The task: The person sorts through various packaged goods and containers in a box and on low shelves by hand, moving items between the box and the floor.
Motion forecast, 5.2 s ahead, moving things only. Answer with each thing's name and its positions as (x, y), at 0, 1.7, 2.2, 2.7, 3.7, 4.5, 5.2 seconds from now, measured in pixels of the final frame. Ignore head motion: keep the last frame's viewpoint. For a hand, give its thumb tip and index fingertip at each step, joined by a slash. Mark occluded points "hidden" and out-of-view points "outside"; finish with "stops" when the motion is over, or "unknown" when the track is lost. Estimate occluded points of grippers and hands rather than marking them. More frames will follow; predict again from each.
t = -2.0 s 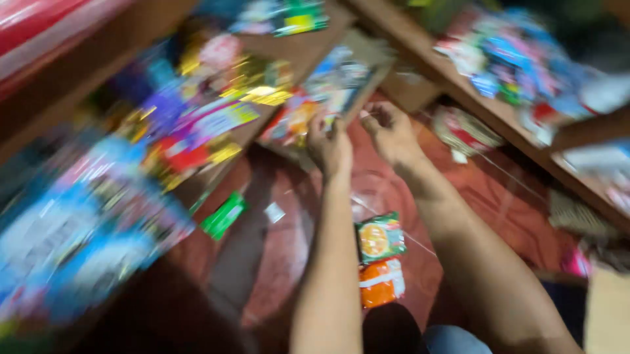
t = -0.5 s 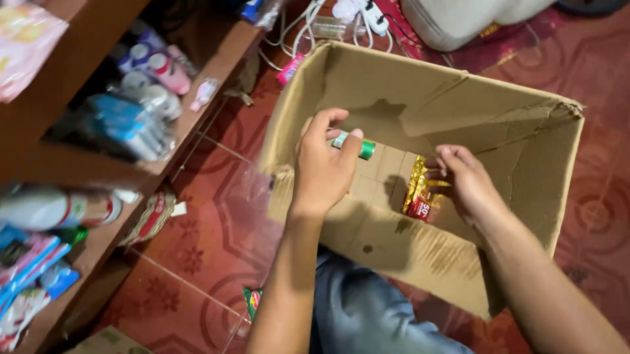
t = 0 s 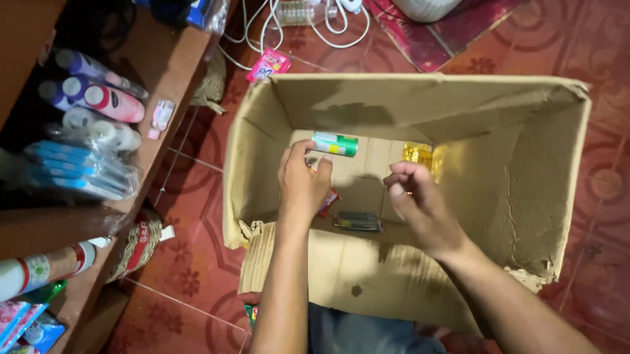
green noodle packet: (251, 314) (251, 314) (251, 314) (251, 314) (251, 314) (235, 327) (238, 336)
red-orange noodle packet: (295, 316) (295, 316) (295, 316) (295, 316) (295, 316) (274, 319) outside
left hand: (328, 159)/(314, 145) (223, 287)/(208, 278) (162, 344)/(155, 343) outside (341, 340)/(345, 331) (285, 323)/(289, 349) outside

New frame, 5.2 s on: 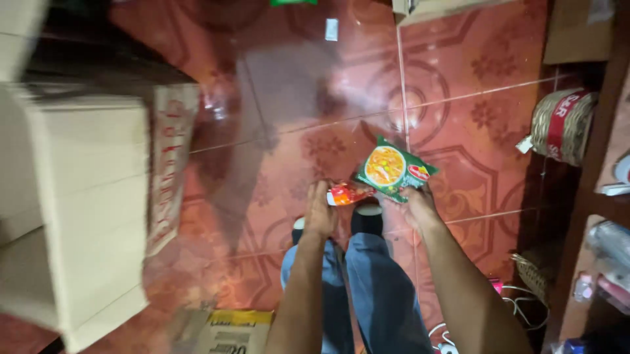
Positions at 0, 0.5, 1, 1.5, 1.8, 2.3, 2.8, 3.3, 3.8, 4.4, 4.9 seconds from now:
green noodle packet: (395, 169) (432, 156) (478, 240) (399, 22) (376, 25) (335, 71) (250, 42) outside hidden hidden hidden
red-orange noodle packet: (348, 195) (330, 229) outside hidden hidden hidden hidden hidden hidden hidden hidden
left hand: (329, 202)/(331, 186) (317, 236)/(310, 227) outside/(31, 294) unknown
right hand: (401, 189)/(404, 174) (447, 202)/(446, 162) (543, 288)/(511, 227) (450, 96)/(450, 12) (430, 93)/(430, 9) (379, 117)/(382, 64) (292, 86)/(289, 22) (183, 43)/outside unknown

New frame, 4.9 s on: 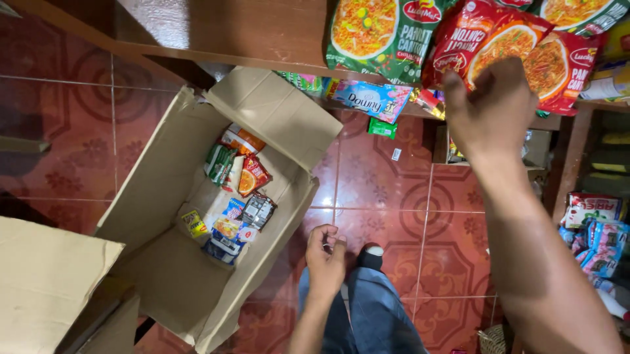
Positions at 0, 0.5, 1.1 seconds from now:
left hand: (341, 237)/(335, 230) (348, 236)/(341, 229) (247, 252)/(238, 251)
right hand: (456, 83)/(482, 94) (440, 166)/(448, 165) (328, 197)/(328, 193)

